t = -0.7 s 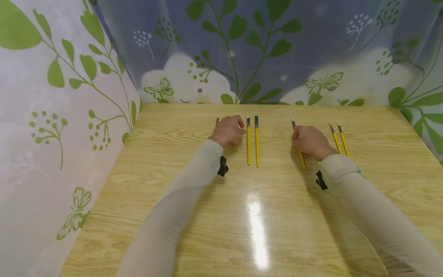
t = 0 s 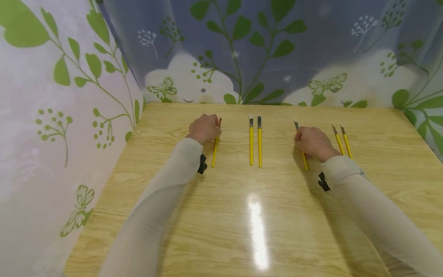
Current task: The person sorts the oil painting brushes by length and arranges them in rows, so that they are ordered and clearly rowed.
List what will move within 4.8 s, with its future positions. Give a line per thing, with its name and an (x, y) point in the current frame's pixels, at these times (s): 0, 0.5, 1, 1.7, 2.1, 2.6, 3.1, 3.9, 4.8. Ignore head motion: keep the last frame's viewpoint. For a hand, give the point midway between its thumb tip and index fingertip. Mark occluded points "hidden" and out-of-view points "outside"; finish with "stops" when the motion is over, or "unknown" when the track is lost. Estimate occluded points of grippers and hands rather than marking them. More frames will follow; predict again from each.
thin yellow paintbrush with dark tip: (217, 143) (216, 144) (218, 145) (239, 141) (254, 139) (274, 140) (287, 145) (292, 147) (291, 146)
left hand: (218, 130) (221, 133) (222, 135) (241, 129) (256, 128) (274, 129) (285, 135) (288, 135) (274, 124)
right hand: (293, 140) (293, 140) (293, 140) (294, 140) (294, 140) (294, 140) (294, 139) (295, 139) (306, 131)

